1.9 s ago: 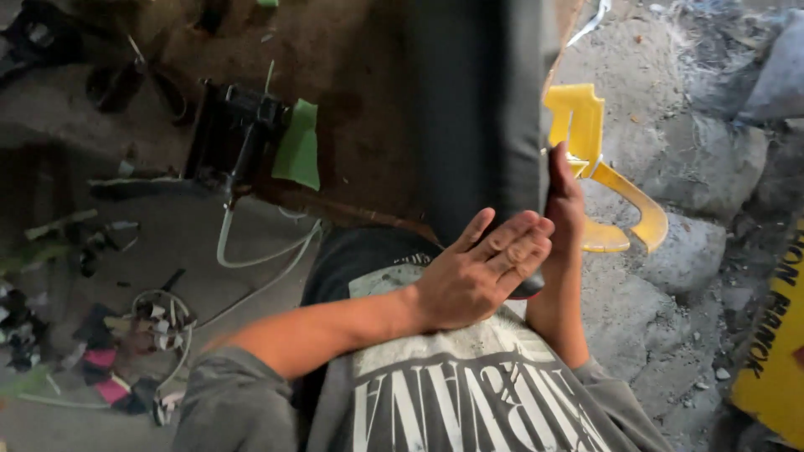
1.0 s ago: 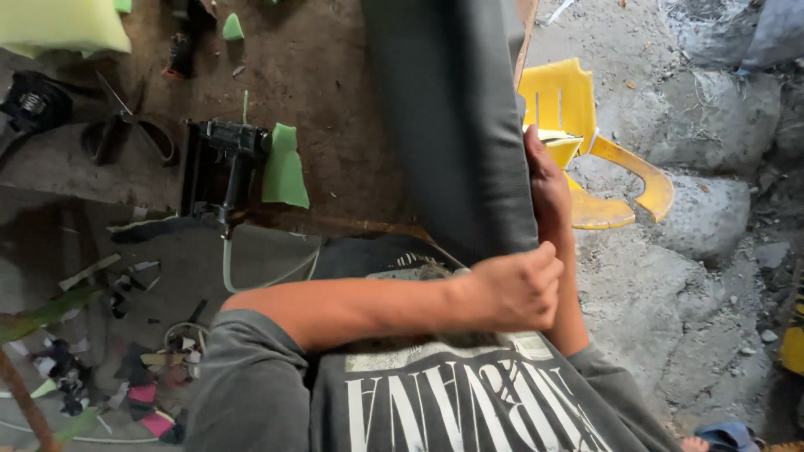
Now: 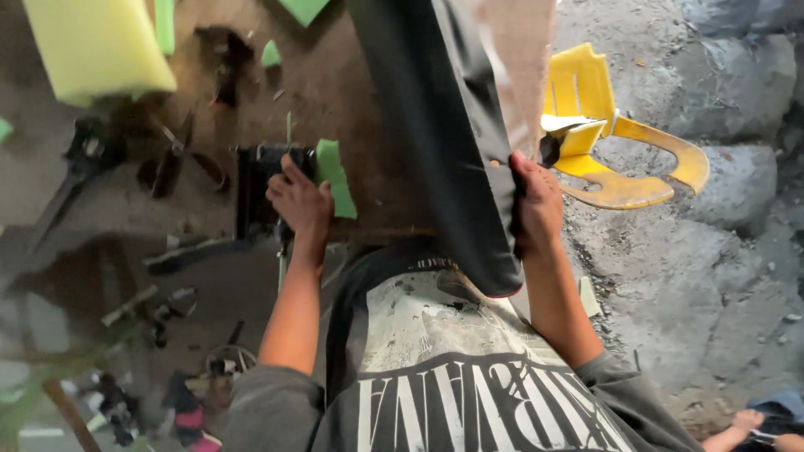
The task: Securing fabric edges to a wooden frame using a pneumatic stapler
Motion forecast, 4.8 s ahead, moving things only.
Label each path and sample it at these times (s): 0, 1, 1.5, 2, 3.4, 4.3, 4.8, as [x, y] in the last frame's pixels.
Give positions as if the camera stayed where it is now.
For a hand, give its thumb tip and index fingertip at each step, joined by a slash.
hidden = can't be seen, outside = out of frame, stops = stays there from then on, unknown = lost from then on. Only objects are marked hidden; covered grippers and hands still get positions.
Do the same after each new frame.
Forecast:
black vinyl cushion with wooden frame: [440, 119] [389, 126] [388, 128] [385, 133] [379, 130] [366, 99] [535, 68]
black pneumatic stapler: [270, 182] [258, 252] [283, 250] [296, 287] [291, 314] [233, 238] [261, 204]
left hand: [326, 193]/[284, 163] [262, 288]/[253, 309] [280, 290]/[270, 291] [290, 321]/[289, 314] [287, 350]/[289, 328] [234, 273]/[211, 242] [282, 219]/[250, 195]
right hand: [525, 154]/[519, 168] [349, 208]/[357, 238] [344, 208]/[351, 236] [345, 209]/[349, 236] [342, 206]/[348, 235] [404, 206]/[461, 133] [662, 121]/[647, 108]

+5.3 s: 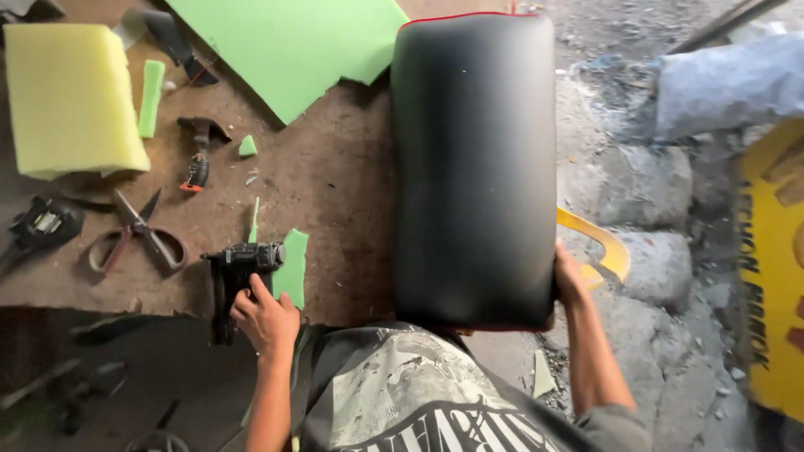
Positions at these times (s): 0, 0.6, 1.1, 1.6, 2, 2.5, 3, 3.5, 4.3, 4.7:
black vinyl cushion with wooden frame: [475, 173] [460, 169] [469, 165] [512, 142] [545, 215] [468, 312] [380, 321] [382, 289] [399, 275] [399, 284]
left hand: [285, 298]/[253, 278] [379, 310]/[360, 299] [384, 308]/[399, 304] [367, 286]/[336, 277] [307, 240]/[279, 206] [271, 218]/[291, 170] [238, 215]/[256, 194] [247, 192]/[277, 174] [274, 165]/[292, 154] [314, 171]/[307, 177]
right hand: [552, 232]/[539, 243] [525, 196]/[531, 196] [475, 25]/[494, 48] [657, 19]/[618, 36] [733, 256]/[680, 235] [670, 394]/[622, 375] [438, 255]/[442, 214] [385, 206]/[415, 228] [360, 184]/[369, 206] [366, 198]/[399, 213]

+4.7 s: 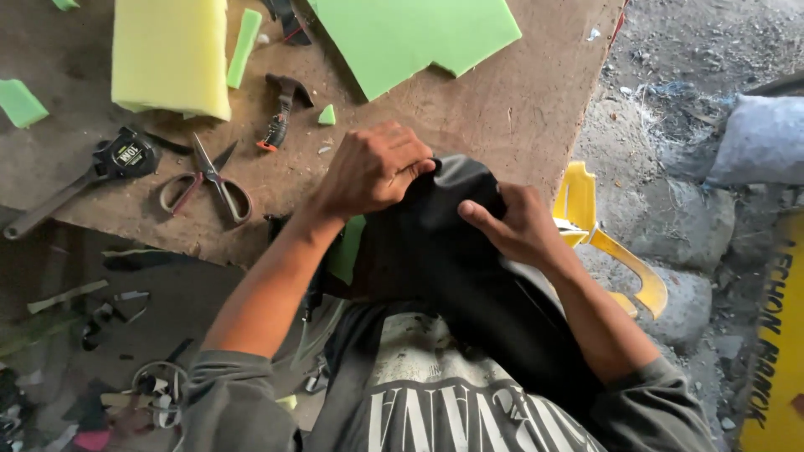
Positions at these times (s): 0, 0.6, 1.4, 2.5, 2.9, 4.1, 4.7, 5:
black vinyl cushion with wooden frame: [490, 289] [490, 266] [516, 299] [439, 313] [441, 312] [439, 294] [492, 274] [515, 257]
black pneumatic stapler: [279, 232] [279, 232] [296, 258] [221, 333] [254, 306] [240, 304] [316, 243] [337, 246]
left hand: [433, 163]/[422, 167] [429, 127]/[419, 141] [340, 241]/[329, 237] [250, 373]/[239, 388] [270, 354]/[257, 366] [266, 341]/[252, 357] [340, 255]/[308, 232] [381, 254]/[357, 229]
right hand: [473, 198]/[498, 218] [471, 176]/[479, 208] [439, 194]/[444, 227] [332, 251]/[352, 271] [328, 252]/[347, 271] [391, 300]/[408, 308] [539, 222]/[518, 234] [538, 210]/[532, 238]

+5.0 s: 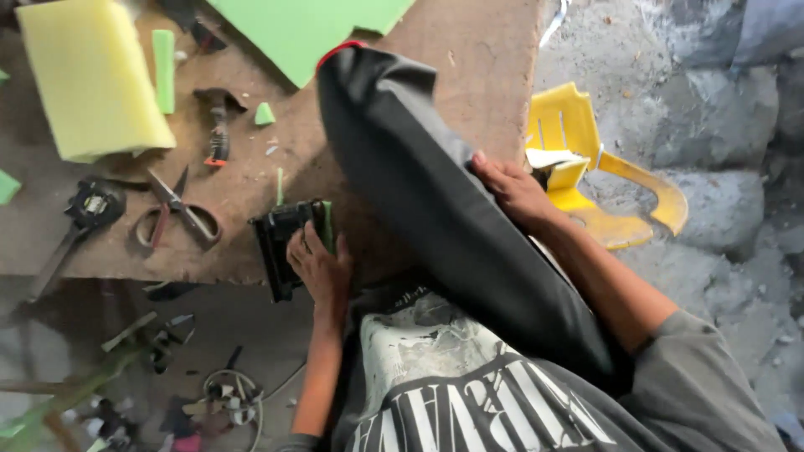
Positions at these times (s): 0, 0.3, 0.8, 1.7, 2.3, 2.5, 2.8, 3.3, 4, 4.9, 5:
black vinyl cushion with wooden frame: [465, 213] [462, 213] [422, 236] [403, 280] [415, 286] [416, 287] [411, 288] [384, 282] [418, 257] [396, 229] [397, 228]
black pneumatic stapler: [289, 245] [323, 228] [294, 245] [248, 356] [284, 355] [302, 364] [306, 368] [204, 292] [234, 239] stops
left hand: [342, 240]/[309, 222] [496, 271]/[503, 192] [339, 240]/[304, 227] [268, 381]/[257, 402] [290, 396]/[285, 386] [298, 405]/[296, 387] [303, 410]/[300, 377] [221, 325]/[193, 299] [233, 184]/[209, 156] [284, 78]/[306, 103] [285, 78]/[310, 100]
right hand: [477, 158]/[479, 189] [477, 158]/[485, 188] [451, 180]/[461, 212] [327, 278]/[342, 300] [316, 288]/[334, 308] [317, 286]/[333, 305] [320, 284]/[335, 304] [322, 340]/[332, 295] [431, 273]/[444, 210] [325, 118]/[349, 126] [327, 112]/[351, 131]

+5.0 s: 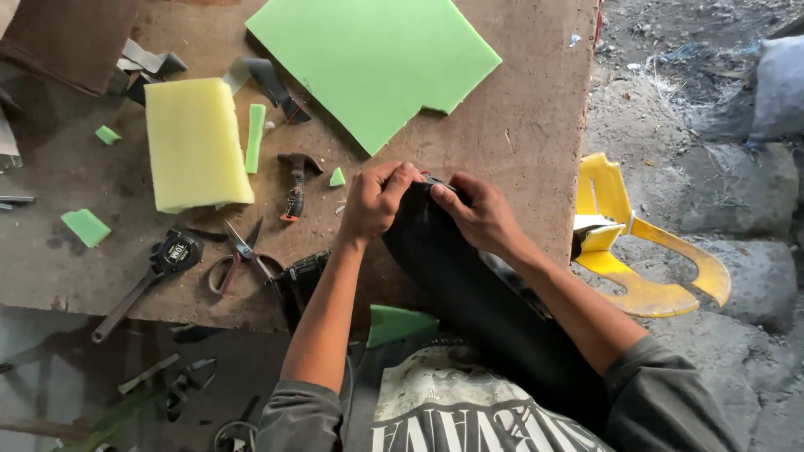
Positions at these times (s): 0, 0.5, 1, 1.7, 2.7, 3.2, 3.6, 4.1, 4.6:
black vinyl cushion with wooden frame: [496, 295] [489, 289] [461, 303] [457, 322] [462, 351] [468, 350] [470, 348] [451, 339] [451, 339]
black pneumatic stapler: [301, 282] [301, 282] [301, 282] [286, 328] [259, 312] [278, 341] [292, 352] [262, 366] [286, 327]
left hand: [411, 162]/[425, 179] [415, 152]/[425, 172] [323, 244]/[301, 235] [294, 362]/[270, 319] [259, 339]/[264, 338] [274, 356]/[268, 376] [277, 386]/[265, 395] [255, 421]/[255, 418] [231, 349]/[245, 340]
right hand: [434, 188]/[448, 203] [445, 172]/[460, 200] [391, 219]/[407, 236] [327, 278]/[343, 284] [308, 280]/[321, 288] [314, 279]/[327, 288] [314, 279]/[328, 289] [334, 302]/[335, 302] [328, 336]/[294, 353]

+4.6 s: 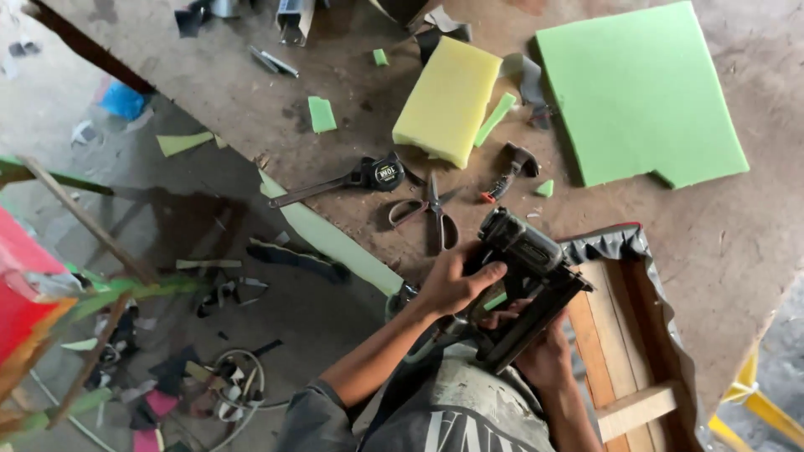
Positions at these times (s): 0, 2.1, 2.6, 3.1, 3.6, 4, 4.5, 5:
black pneumatic stapler: [525, 279] hidden hidden [392, 255] [368, 266] [410, 235] [431, 235] [432, 264]
strip of metal staples: [279, 63] [296, 129] [388, 181] hidden hidden hidden hidden hidden
left hand: [505, 266]/[500, 268] [293, 150]/[298, 147] [379, 178]/[375, 168] [457, 161]/[447, 156] [421, 221]/[413, 198] [432, 216]/[455, 178] [443, 226]/[432, 157] [375, 215]/[364, 199]

